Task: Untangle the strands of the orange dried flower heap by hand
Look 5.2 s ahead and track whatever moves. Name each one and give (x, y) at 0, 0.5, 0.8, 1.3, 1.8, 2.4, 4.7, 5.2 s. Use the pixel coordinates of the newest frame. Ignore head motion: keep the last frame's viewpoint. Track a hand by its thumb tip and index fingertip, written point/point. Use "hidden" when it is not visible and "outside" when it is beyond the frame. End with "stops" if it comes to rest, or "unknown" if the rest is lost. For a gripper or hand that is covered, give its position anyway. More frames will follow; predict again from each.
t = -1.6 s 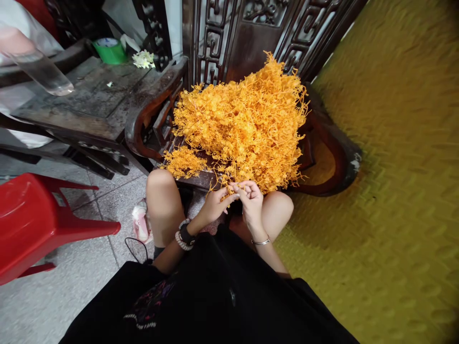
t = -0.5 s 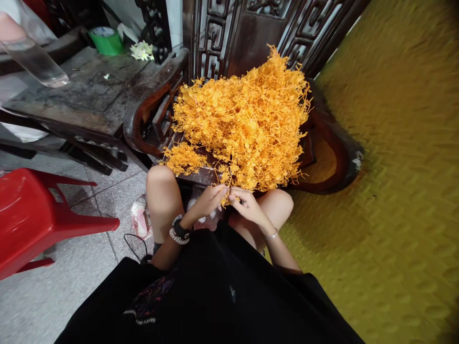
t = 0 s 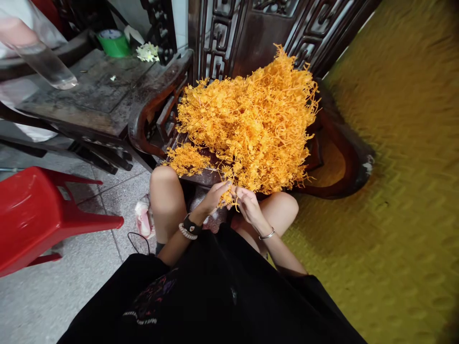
small tuft of orange dried flowers: (227, 199) (231, 206) (229, 204) (223, 206) (217, 204) (229, 198) (200, 188) (179, 149)
left hand: (233, 182)/(232, 192) (238, 192)/(233, 204) (234, 185)/(227, 198) (230, 183)/(222, 197) (225, 186)/(226, 197) (239, 189)/(236, 199) (206, 180)/(208, 187) (180, 139)/(181, 137)
right hand: (237, 191)/(239, 201) (235, 200)/(239, 208) (232, 199)/(243, 210) (234, 211)/(245, 221) (243, 191)/(244, 203) (236, 197)/(244, 208) (416, 172)/(403, 130) (423, 171)/(400, 138)

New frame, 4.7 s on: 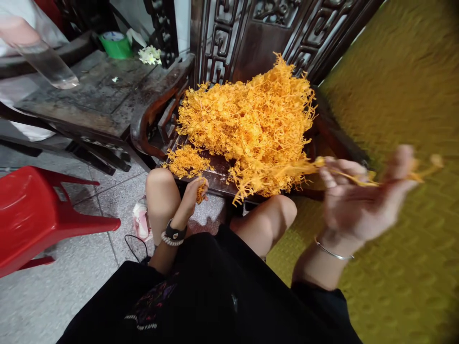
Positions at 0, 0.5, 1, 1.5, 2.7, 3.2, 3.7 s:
small tuft of orange dried flowers: (202, 190) (180, 151) hidden hidden hidden hidden hidden
left hand: (207, 182)/(209, 190) (181, 141)/(182, 139) (187, 143)/(171, 131) (236, 151)/(219, 137) (240, 148)/(223, 135) (245, 181)/(239, 171) (266, 182)/(266, 186)
right hand: (409, 178)/(397, 139) (415, 176)/(394, 146) (291, 170)/(289, 157) (255, 160)/(253, 147) (273, 161)/(273, 162) (290, 174)/(282, 172) (262, 195)/(257, 191)

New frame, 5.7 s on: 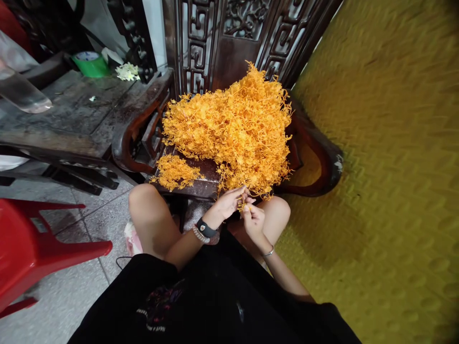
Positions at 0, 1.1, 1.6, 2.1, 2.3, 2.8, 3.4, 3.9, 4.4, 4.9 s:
left hand: (245, 187)/(246, 191) (235, 188)/(233, 195) (237, 176)/(235, 181) (239, 176)/(232, 184) (237, 175)/(228, 185) (234, 180)/(230, 189) (231, 181)/(229, 191) (232, 179)/(228, 190) (231, 181)/(224, 191) (226, 176)/(220, 189)
right hand: (244, 207)/(247, 220) (249, 173)/(243, 185) (234, 182)/(237, 192) (248, 185)/(248, 199) (258, 184)/(256, 198) (246, 167)/(250, 174) (238, 171)/(242, 184) (232, 178)/(238, 189) (231, 182)/(235, 197) (254, 181)/(255, 194)

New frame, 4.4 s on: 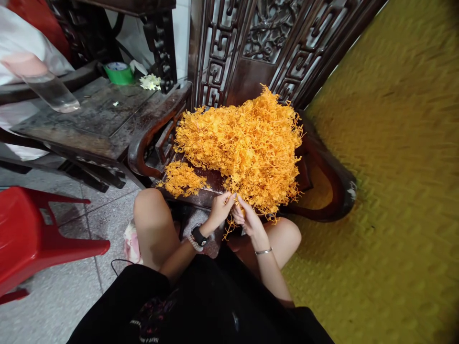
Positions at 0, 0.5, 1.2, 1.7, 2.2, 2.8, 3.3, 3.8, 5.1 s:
left hand: (237, 196)/(229, 205) (233, 190)/(225, 202) (237, 197)/(234, 208) (236, 199)/(232, 208) (235, 201)/(235, 208) (240, 180)/(241, 185) (246, 190)/(242, 193) unknown
right hand: (237, 197)/(240, 212) (261, 198)/(261, 212) (243, 182)/(240, 184) (245, 178)/(240, 187) (231, 176)/(240, 187) (237, 186)/(239, 197) (236, 199)/(237, 204) (245, 202)/(248, 211) (234, 209)/(233, 213)

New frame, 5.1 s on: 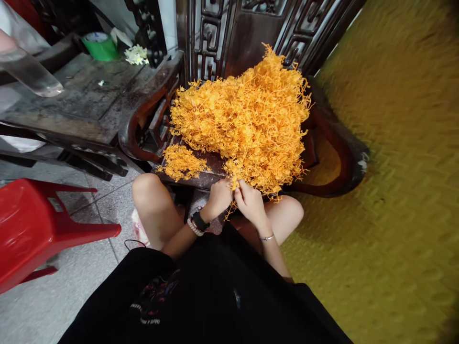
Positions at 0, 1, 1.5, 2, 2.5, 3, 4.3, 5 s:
left hand: (235, 187)/(237, 191) (230, 180)/(229, 189) (233, 181)/(232, 186) (230, 180)/(232, 179) (229, 181)/(239, 179) (229, 192)/(239, 183) (227, 191)/(233, 193) (240, 192)/(249, 195)
right hand: (235, 189)/(235, 192) (227, 191)/(229, 190) (230, 192)/(227, 192) (258, 185)/(253, 201) (233, 187)/(229, 191) (229, 193)/(227, 200) (241, 190)/(238, 196) (246, 194)/(246, 207)

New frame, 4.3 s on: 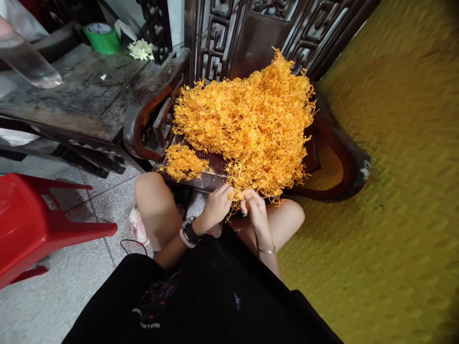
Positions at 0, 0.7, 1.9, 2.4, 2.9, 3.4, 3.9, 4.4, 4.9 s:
left hand: (231, 194)/(236, 196) (245, 195)/(254, 198) (249, 189)/(243, 202) (249, 191)/(243, 201) (247, 191)/(239, 204) (244, 198)/(234, 210) (241, 200)/(235, 211) (249, 196)/(243, 204) (253, 199)/(242, 210)
right hand: (246, 193)/(242, 200) (252, 198)/(251, 211) (253, 197)/(250, 208) (245, 201)/(244, 210) (265, 198)/(262, 209) (261, 190)/(258, 194) (240, 201)/(243, 196) (246, 200)/(244, 209) (257, 200)/(255, 210)

